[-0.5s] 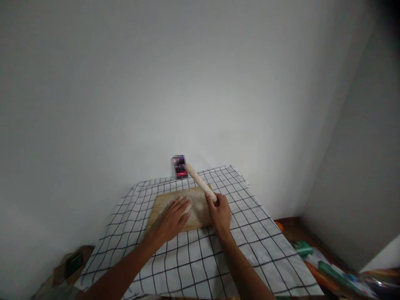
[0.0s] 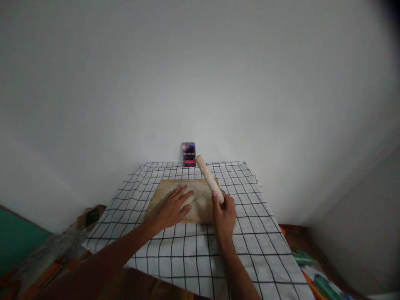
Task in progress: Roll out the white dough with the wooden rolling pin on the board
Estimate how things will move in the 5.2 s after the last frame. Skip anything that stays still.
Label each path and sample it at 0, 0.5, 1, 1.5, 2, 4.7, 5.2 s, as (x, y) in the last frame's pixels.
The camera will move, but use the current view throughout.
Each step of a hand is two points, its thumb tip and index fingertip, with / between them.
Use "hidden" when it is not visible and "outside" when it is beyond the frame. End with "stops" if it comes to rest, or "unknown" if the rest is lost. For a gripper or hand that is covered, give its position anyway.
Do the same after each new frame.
wooden rolling pin: (211, 181) (209, 181) (187, 193) (191, 188) (189, 188) (191, 185) (192, 184)
white dough: (185, 196) (178, 199) (180, 202) (187, 201) stops
right hand: (216, 194)/(217, 194) (214, 196)/(217, 196) (189, 193)/(196, 194) (198, 175)/(199, 176) (197, 181)/(199, 180) (200, 174)/(202, 175) (201, 174)/(203, 175)

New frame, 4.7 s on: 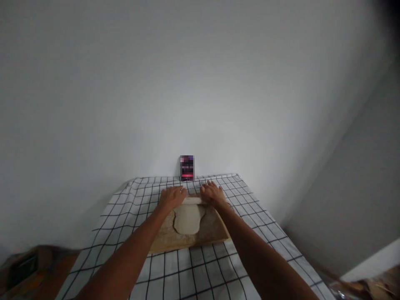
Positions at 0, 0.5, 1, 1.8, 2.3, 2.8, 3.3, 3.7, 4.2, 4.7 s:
wooden rolling pin: (193, 201) (193, 200) (193, 204) (193, 208) (194, 205) (194, 214) (192, 231) (194, 229) (193, 230) (195, 232)
right hand: (202, 188)/(202, 189) (202, 188)/(203, 190) (205, 196)/(206, 198) (205, 198)/(205, 202) (205, 197)/(206, 199) (206, 211)/(206, 210) (205, 227)/(205, 224) (199, 233)/(205, 224) (202, 235)/(206, 227) (201, 236)/(204, 228)

